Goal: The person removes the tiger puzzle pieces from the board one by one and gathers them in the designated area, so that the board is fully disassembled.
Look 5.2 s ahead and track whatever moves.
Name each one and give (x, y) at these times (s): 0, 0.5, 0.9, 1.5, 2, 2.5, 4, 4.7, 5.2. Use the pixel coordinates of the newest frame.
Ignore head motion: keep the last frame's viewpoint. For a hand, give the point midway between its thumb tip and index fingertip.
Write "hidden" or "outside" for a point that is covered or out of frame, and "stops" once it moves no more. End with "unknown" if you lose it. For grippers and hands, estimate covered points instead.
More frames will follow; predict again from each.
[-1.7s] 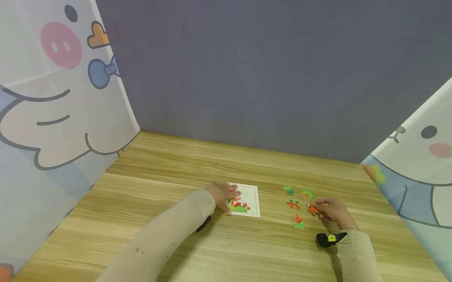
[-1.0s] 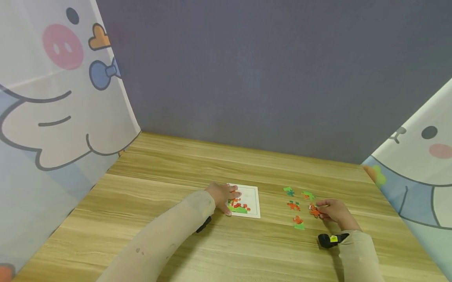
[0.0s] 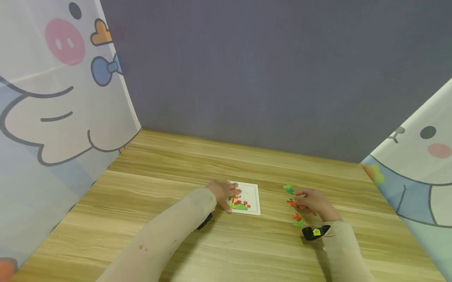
orange puzzle piece with green edge: (243, 206) (243, 206) (243, 206) (243, 206) (243, 206) (243, 206) (242, 205) (248, 206) (256, 205)
right hand: (298, 202) (274, 200) (261, 202) (250, 207) (247, 211) (248, 213) (246, 210) (248, 207) (257, 205)

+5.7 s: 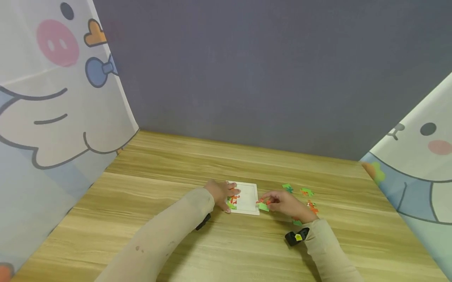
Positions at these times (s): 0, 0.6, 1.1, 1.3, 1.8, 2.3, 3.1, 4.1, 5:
orange puzzle piece with green edge: (264, 205) (274, 208) (285, 211) (288, 212) (299, 215) (307, 218) (315, 220) (318, 222) (317, 224)
right hand: (265, 206) (277, 208) (286, 212) (289, 213) (301, 216) (311, 220) (320, 221) (324, 223) (325, 223)

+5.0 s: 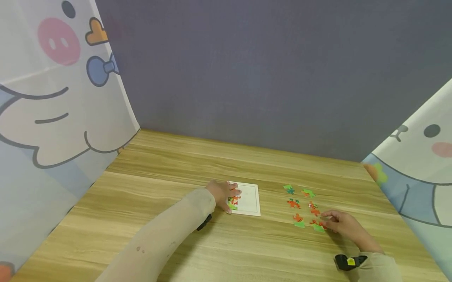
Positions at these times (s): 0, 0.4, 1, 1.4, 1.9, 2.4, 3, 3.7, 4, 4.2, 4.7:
green corner puzzle piece with orange tip: hidden hidden (233, 190) (233, 190) (233, 190) (233, 190) (233, 190) (234, 186) (239, 185) (244, 184) (257, 188)
left hand: (236, 206) (236, 208) (233, 218) (234, 219) (233, 220) (234, 220) (233, 220) (233, 214) (235, 213) (233, 207) (231, 206)
right hand: (326, 225) (322, 222) (290, 207) (261, 199) (240, 198) (237, 200) (235, 196) (233, 189) (240, 187) (244, 186) (257, 189)

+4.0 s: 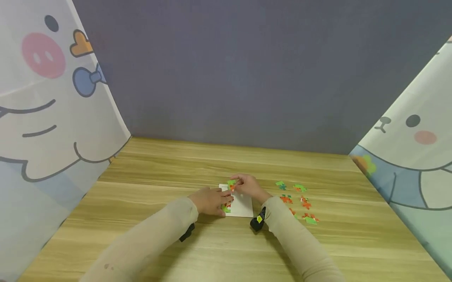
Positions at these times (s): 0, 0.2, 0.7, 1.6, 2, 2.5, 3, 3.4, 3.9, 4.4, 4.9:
green corner puzzle piece with orange tip: (232, 185) (237, 183) (248, 186) (274, 192) (283, 195) (294, 192) (304, 194) (311, 191) (315, 188) stops
right hand: (232, 187) (236, 185) (249, 187) (275, 194) (284, 198) (298, 193) (308, 195) (317, 190) (324, 188) stops

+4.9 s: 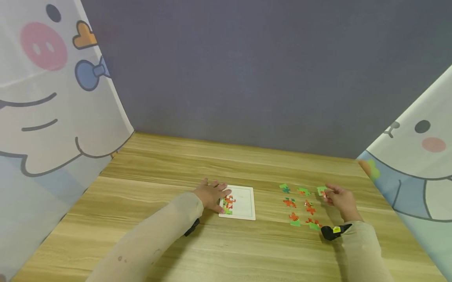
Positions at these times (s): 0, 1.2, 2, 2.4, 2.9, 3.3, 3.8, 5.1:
right hand: (332, 192) (331, 194) (329, 196) (328, 196) (326, 192) (314, 188) (284, 190) (238, 202)

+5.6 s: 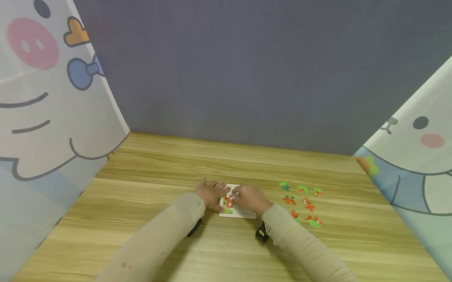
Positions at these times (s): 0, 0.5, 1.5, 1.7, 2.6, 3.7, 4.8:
orange and green patterned puzzle piece: (229, 199) (229, 199) (229, 199) (229, 201) (242, 202) (270, 204) (299, 200)
right hand: (232, 201) (230, 204) (232, 202) (232, 204) (243, 202) (271, 204) (305, 200)

